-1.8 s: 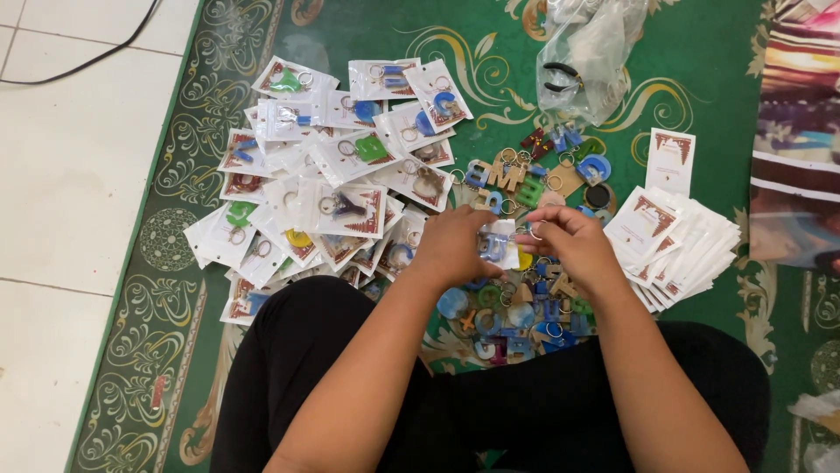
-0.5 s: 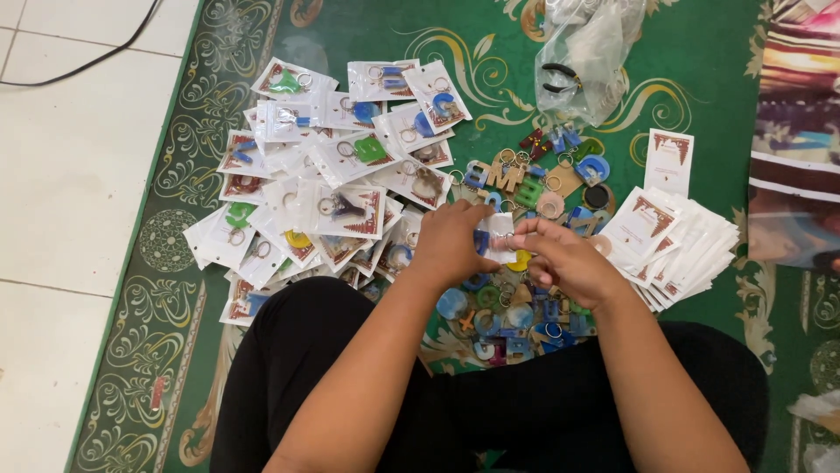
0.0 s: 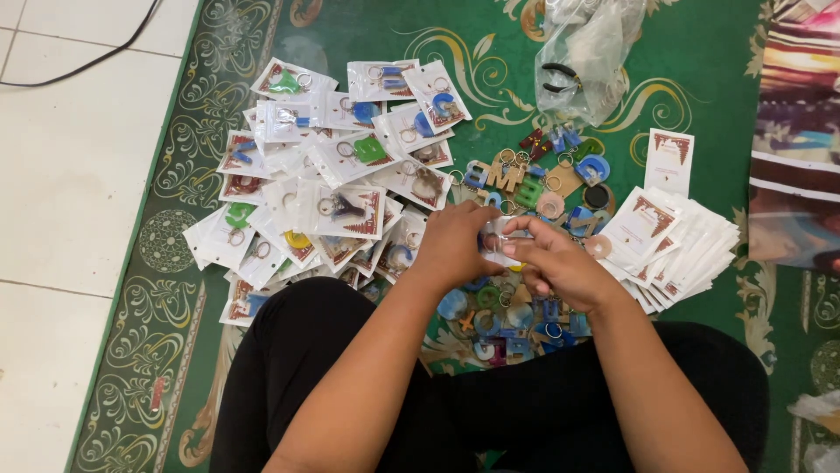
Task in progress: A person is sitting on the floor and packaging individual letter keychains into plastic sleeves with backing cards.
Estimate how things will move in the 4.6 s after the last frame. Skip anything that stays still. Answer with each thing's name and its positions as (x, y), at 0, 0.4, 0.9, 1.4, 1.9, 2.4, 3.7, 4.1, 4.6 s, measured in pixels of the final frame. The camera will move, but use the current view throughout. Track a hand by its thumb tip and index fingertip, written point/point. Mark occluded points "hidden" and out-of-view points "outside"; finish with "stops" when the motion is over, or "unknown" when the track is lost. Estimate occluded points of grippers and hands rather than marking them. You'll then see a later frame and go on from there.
blue letter B keychain: (487, 242) (490, 242) (503, 181) (485, 196) (484, 194) (489, 199) (499, 268) (500, 265) (500, 251)
plastic sleeve with backing card: (496, 242) (500, 244) (507, 188) (495, 202) (495, 200) (504, 198) (501, 253) (503, 248) (507, 234)
left hand: (502, 272)/(498, 216) (505, 272)/(504, 210) (509, 206)/(469, 176) (450, 186)/(457, 170) (471, 186)/(459, 172) (483, 198)/(467, 184) (505, 227)/(497, 219) (506, 221)/(499, 216) (493, 205)/(490, 206)
right hand: (510, 251)/(507, 234) (513, 236)/(502, 221) (549, 206)/(536, 201) (532, 216)/(518, 219) (527, 226)/(518, 219) (523, 225)/(550, 199) (509, 224)/(511, 224) (518, 219)/(526, 225) (528, 203)/(528, 214)

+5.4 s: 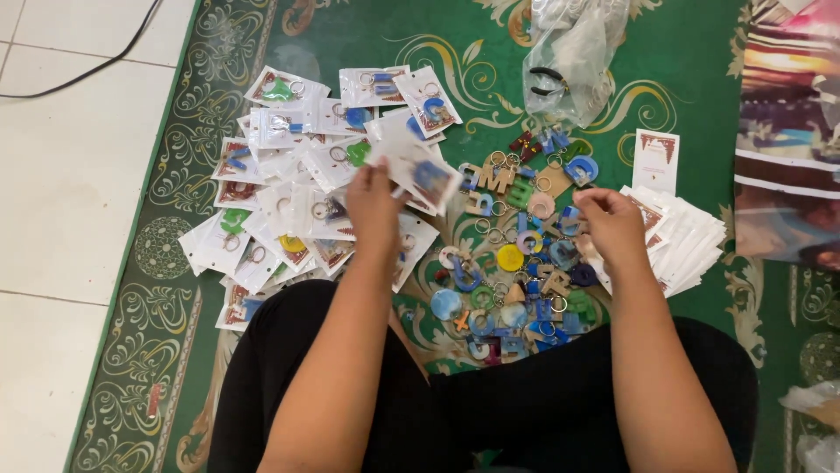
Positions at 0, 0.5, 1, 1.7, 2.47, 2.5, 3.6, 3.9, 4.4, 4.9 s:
blue letter B keychain: (429, 177) (393, 138) stops
plastic sleeve with backing card: (415, 168) (380, 140) stops
plastic sleeve with backing card: (643, 217) (632, 229) (664, 226) (678, 230) (498, 226) (497, 225) (504, 242) (511, 251) (519, 254) (527, 265)
left hand: (386, 166)/(393, 164) (342, 169)/(277, 157) (349, 178)/(290, 166) (387, 213)/(331, 198) (462, 217)/(461, 211) (462, 217)/(460, 211) (506, 237)/(500, 241) (505, 243)/(497, 250) (501, 249)/(490, 256) (506, 288)/(511, 227)
right hand: (578, 197)/(582, 198) (606, 235)/(656, 231) (637, 231)/(681, 232) (682, 228)/(689, 227) (526, 229)/(526, 229) (524, 230)/(524, 231) (513, 242)/(516, 241) (516, 234)/(520, 229) (511, 251)/(494, 249) (506, 262)/(496, 254)

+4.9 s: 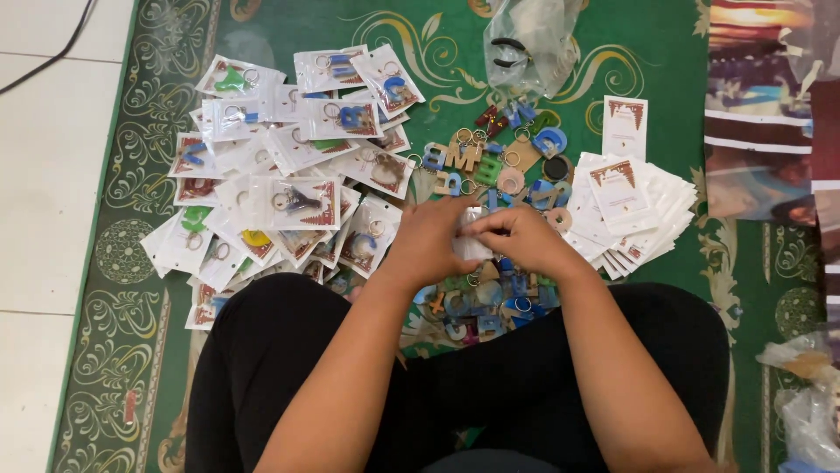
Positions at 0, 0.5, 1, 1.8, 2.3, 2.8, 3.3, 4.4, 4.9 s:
plastic sleeve with backing card: (471, 236) (455, 211) (429, 195) (411, 185) (412, 185) (413, 185) (449, 237) (454, 214) (453, 217)
blue letter D keychain: (438, 257) (438, 257) (438, 257) (438, 257) (441, 260) (485, 253) (488, 209) (489, 205) (477, 207)
round pink keychain: (559, 219) (559, 219) (556, 204) (506, 215) (475, 205) stops
left hand: (475, 265)/(477, 203) (475, 236)/(448, 190) (458, 216)/(417, 178) (442, 197)/(393, 173) (441, 195)/(393, 171) (445, 198)/(399, 174) (480, 236)/(474, 203) (476, 239)/(461, 196) (465, 243)/(452, 190)
right hand: (473, 239)/(463, 232) (578, 186)/(580, 179) (563, 206)/(566, 203) (500, 227)/(499, 212) (468, 276)/(467, 268) (486, 230)/(473, 225) (512, 210)/(511, 196) (498, 191)/(505, 194) (489, 206)/(500, 188)

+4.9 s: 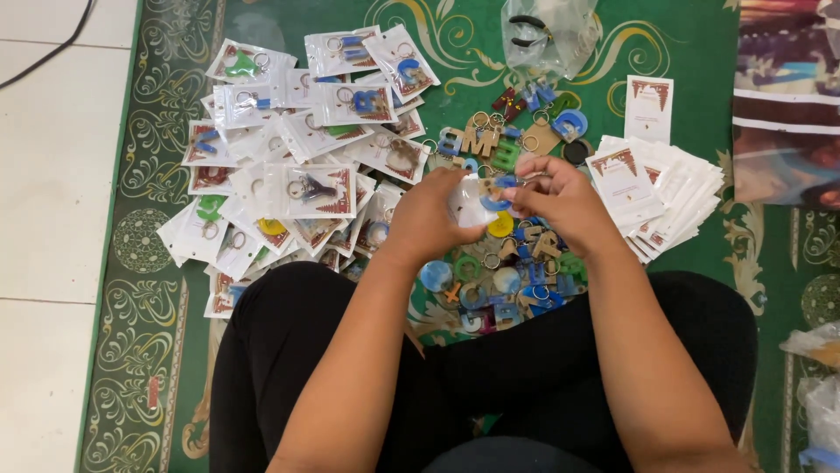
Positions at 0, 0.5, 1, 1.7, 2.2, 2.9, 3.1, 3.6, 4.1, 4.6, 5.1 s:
plastic sleeve with backing card: (471, 205) (481, 212) (479, 214) (481, 215) (485, 233) (498, 251) (491, 267) (485, 265) (474, 253) (531, 338) (550, 376)
blue letter D keychain: (496, 194) (481, 213) (474, 216) (468, 220) (473, 235) (495, 268) (496, 287) (480, 284) (467, 273) (540, 426) outside
left hand: (484, 231)/(469, 176) (486, 242)/(481, 184) (485, 242)/(477, 183) (485, 249)/(478, 186) (489, 264)/(483, 205) (513, 285)/(480, 205) (456, 266)/(436, 234) (450, 264)/(453, 253) (454, 258)/(449, 253) (524, 378)/(512, 344) (543, 423)/(542, 363)
right hand: (509, 193)/(520, 174) (495, 212)/(490, 189) (492, 208)/(494, 197) (497, 209)/(484, 208) (491, 239)/(485, 231) (516, 262)/(510, 253) (533, 271)/(521, 260) (536, 296)/(505, 264) (538, 277)/(527, 253) (614, 336)/(625, 307) (631, 394)/(652, 324)

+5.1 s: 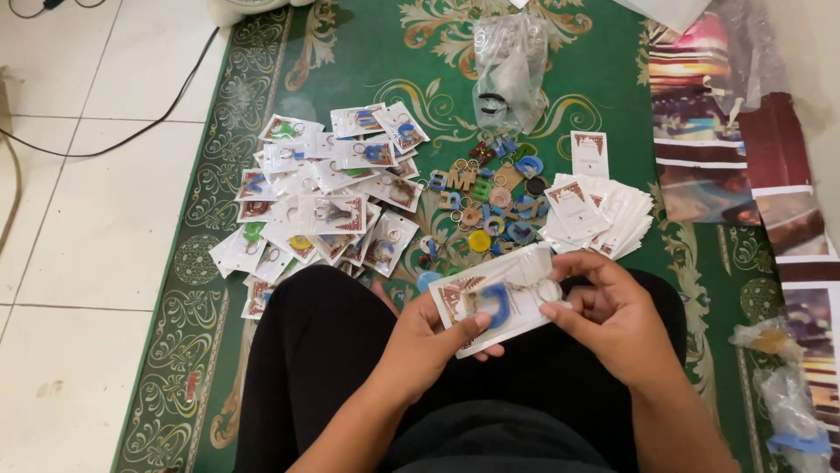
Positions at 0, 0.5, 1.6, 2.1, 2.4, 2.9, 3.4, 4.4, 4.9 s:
plastic sleeve with backing card: (496, 298) (502, 301) (505, 317) (503, 316) (505, 314) (513, 325) (517, 331) (500, 339) (492, 342)
blue letter D keychain: (488, 305) (487, 307) (488, 323) (488, 321) (490, 320) (498, 328) (496, 334) (500, 358) (493, 360)
left hand: (487, 316)/(491, 291) (485, 318)/(489, 296) (479, 329)/(479, 314) (478, 329)/(480, 309) (483, 328)/(482, 303) (489, 333)/(489, 311) (496, 340)/(502, 318) (503, 320)/(496, 302) (487, 313)/(482, 308)
right hand: (552, 309)/(561, 262) (572, 294)/(573, 269) (572, 326)/(585, 309) (569, 317)/(573, 296) (563, 313)/(572, 297) (579, 336)/(552, 311) (581, 359)/(539, 317) (507, 313)/(507, 302) (497, 314)/(504, 314)

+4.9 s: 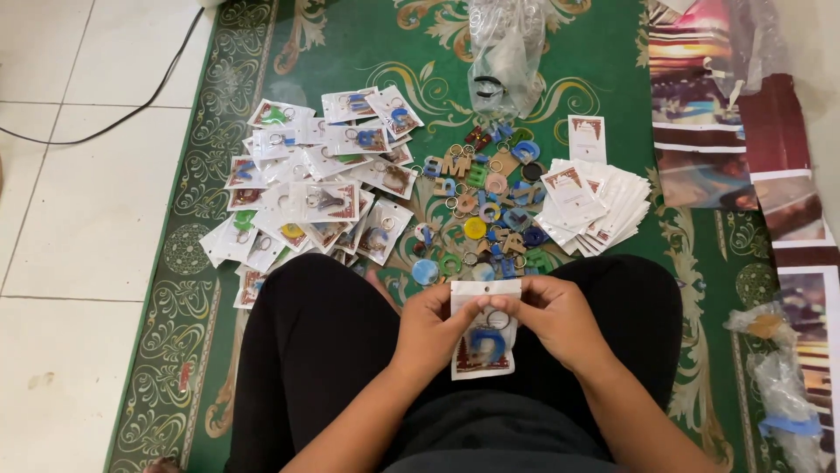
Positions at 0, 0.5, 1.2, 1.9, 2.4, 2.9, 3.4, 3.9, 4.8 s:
plastic sleeve with backing card: (484, 328) (489, 324) (476, 306) (384, 175) stops
blue letter D keychain: (486, 347) (492, 342) (480, 323) (392, 168) stops
plastic sleeve with backing card: (574, 197) (574, 197) (574, 197) (574, 197) (570, 191) (595, 176) (468, 249) (460, 250) (474, 250)
left hand: (480, 299)/(476, 295) (476, 291)/(477, 297) (454, 273)/(460, 279) (356, 225)/(359, 225) (455, 289)/(449, 281) (459, 294)/(447, 288) (470, 274)/(463, 259) (467, 264)/(458, 257) (466, 267)/(461, 285)
right hand: (491, 301)/(497, 301) (511, 293)/(513, 293) (518, 276)/(520, 276) (626, 208)/(624, 206) (578, 215)/(607, 200) (608, 197)/(621, 200) (504, 252)/(505, 247) (467, 278)/(466, 259) (475, 268)/(478, 253)

